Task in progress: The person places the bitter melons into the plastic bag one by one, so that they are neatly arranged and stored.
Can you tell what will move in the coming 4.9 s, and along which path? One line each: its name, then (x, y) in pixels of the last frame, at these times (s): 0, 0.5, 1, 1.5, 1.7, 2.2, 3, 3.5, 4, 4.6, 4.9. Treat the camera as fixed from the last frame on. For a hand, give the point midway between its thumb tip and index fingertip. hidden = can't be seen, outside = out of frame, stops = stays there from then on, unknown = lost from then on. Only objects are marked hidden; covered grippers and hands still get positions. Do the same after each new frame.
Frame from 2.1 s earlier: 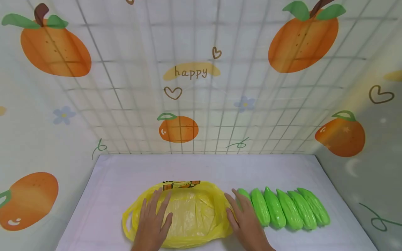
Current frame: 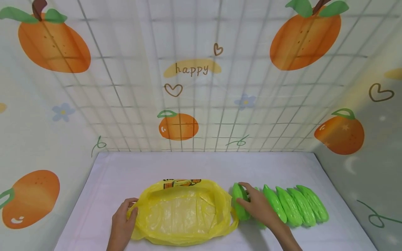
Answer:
green bitter melon: (240, 202) (238, 190) (220, 186) (206, 195) (202, 198) (193, 206) (176, 213) (169, 207) (163, 207) (159, 207) (157, 207)
right hand: (248, 188) (248, 176) (233, 173) (219, 182) (215, 185) (205, 192) (191, 199) (185, 194) (179, 193) (176, 193) (174, 193)

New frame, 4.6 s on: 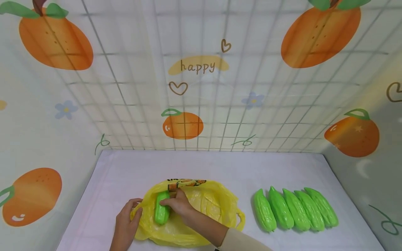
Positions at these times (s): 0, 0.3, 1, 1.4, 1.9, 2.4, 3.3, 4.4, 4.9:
right hand: (180, 193) (178, 193) (177, 192) (184, 191) (204, 186) (241, 180) (273, 194) (266, 194) (266, 194)

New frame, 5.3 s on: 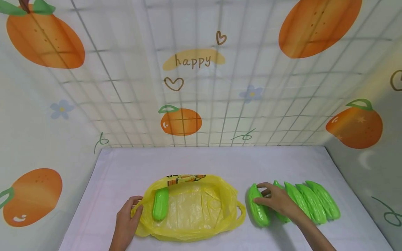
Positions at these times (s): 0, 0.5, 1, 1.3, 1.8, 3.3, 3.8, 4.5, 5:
green bitter melon: (259, 205) (260, 202) (260, 197) (256, 193) (248, 190) (225, 190) (214, 196) (204, 200) (198, 200)
right hand: (265, 190) (268, 187) (268, 182) (266, 179) (258, 176) (235, 175) (224, 181) (213, 185) (208, 186)

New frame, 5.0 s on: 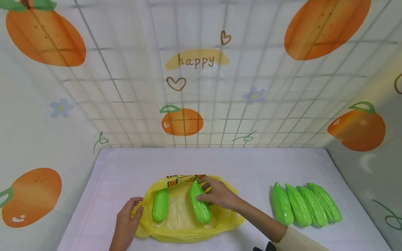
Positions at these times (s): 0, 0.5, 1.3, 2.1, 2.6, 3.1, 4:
green bitter melon: (200, 202) (192, 205) (178, 202) (171, 207) stops
right hand: (209, 187) (203, 189) (193, 187) (187, 192) (188, 190) (191, 190) (224, 185)

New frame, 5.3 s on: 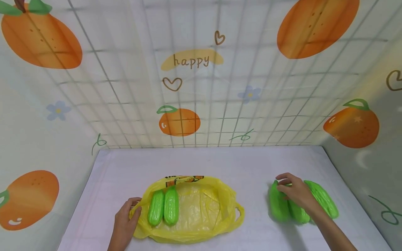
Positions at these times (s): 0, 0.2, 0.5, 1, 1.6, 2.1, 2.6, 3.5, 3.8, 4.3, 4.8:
green bitter melon: (279, 202) (278, 202) (278, 201) (276, 201) (275, 202) (275, 202) (274, 199) (269, 193) (268, 191) (262, 190) (255, 187)
right hand: (286, 180) (288, 181) (287, 181) (278, 183) (279, 184) (280, 184) (280, 181) (275, 176) (274, 175) (269, 172) (263, 171)

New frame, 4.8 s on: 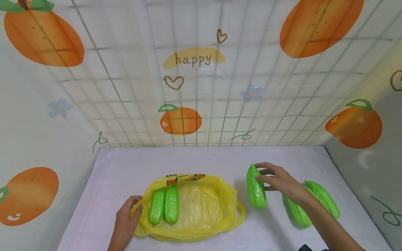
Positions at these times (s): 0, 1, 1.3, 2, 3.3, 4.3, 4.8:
green bitter melon: (256, 187) (236, 185) (229, 187) (216, 188) (196, 202) (187, 203) (186, 204)
right hand: (264, 170) (247, 167) (240, 170) (227, 171) (206, 183) (200, 185) (199, 187)

